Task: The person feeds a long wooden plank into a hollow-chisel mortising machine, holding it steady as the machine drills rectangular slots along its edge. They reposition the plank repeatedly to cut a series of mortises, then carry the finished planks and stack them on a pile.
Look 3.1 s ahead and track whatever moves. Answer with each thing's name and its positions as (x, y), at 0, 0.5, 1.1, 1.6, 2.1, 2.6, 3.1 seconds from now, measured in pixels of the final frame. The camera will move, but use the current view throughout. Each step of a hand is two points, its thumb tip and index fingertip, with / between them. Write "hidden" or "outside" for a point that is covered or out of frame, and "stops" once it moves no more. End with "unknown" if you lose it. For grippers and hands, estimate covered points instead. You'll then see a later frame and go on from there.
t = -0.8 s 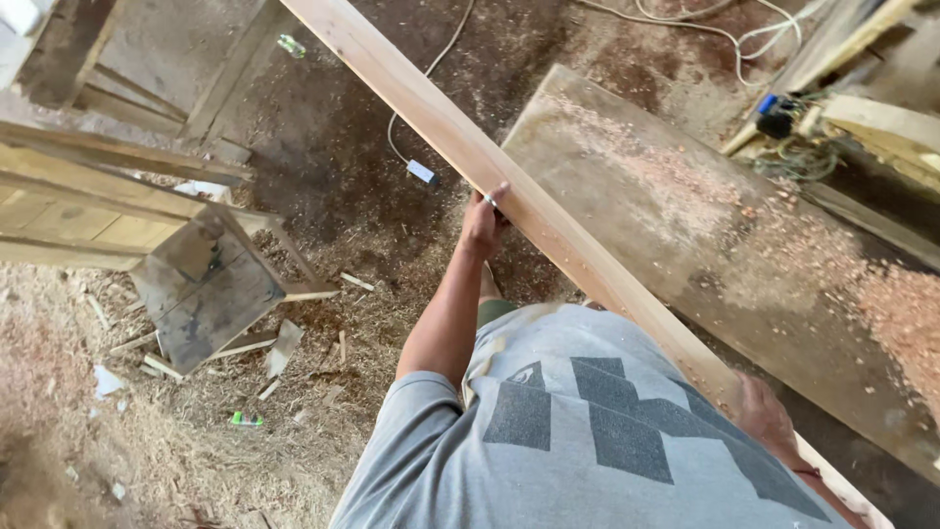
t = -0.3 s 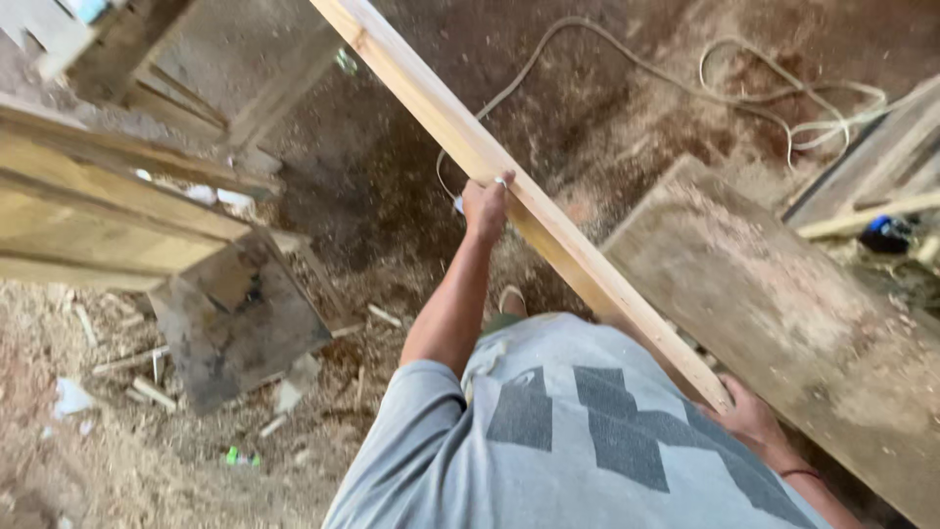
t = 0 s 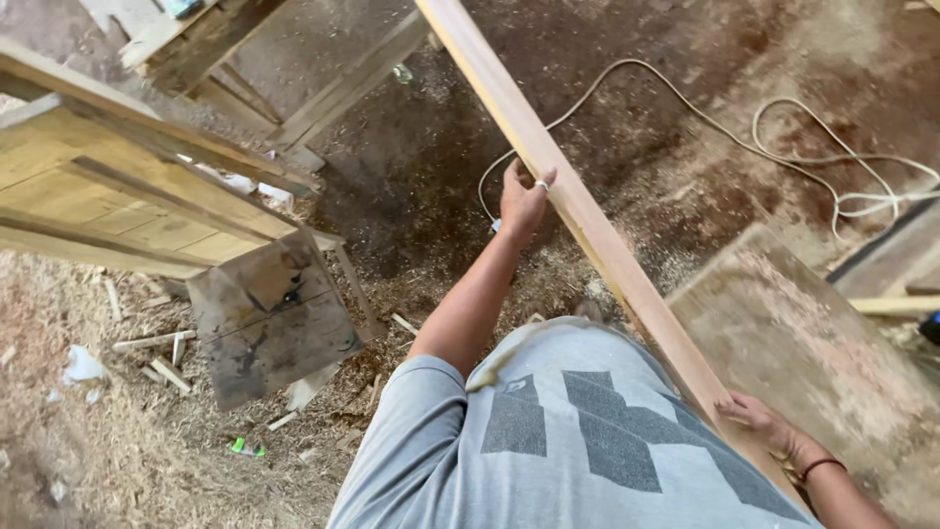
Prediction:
long pinkish wooden plank with mortise slot: (555, 179) (519, 92) outside outside outside outside outside
left hand: (557, 164)/(515, 154) (526, 88)/(534, 99) outside outside outside outside outside
right hand: (712, 398)/(699, 392) (657, 255)/(644, 281) (580, 99)/(583, 121) outside outside outside outside

